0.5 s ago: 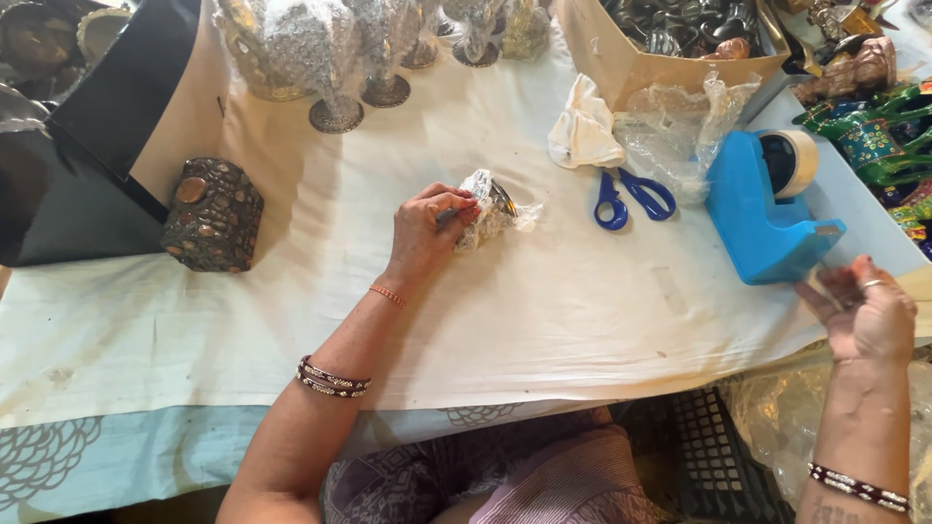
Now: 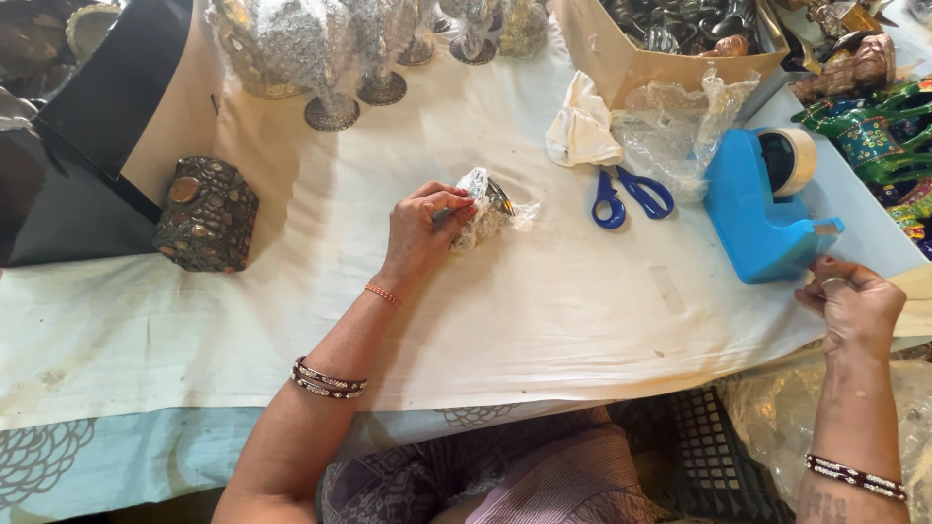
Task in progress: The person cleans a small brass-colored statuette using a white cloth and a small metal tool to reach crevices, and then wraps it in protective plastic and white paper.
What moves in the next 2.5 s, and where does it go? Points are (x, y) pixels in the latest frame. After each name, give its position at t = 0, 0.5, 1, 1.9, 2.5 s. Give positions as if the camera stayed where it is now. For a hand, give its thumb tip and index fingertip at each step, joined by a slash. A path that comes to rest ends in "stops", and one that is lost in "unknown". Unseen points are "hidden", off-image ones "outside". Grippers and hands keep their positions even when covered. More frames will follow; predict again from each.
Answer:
strip of clear tape: (823, 279) (756, 242) hidden hidden hidden
left hand: (472, 210)/(469, 202) (478, 210)/(473, 203) (473, 215)/(458, 162) (468, 219)/(473, 194) (465, 219)/(473, 197)
right hand: (819, 265)/(817, 270) (758, 244)/(761, 249) (477, 196)/(486, 206) (483, 217)/(514, 235) (534, 223)/(553, 205)

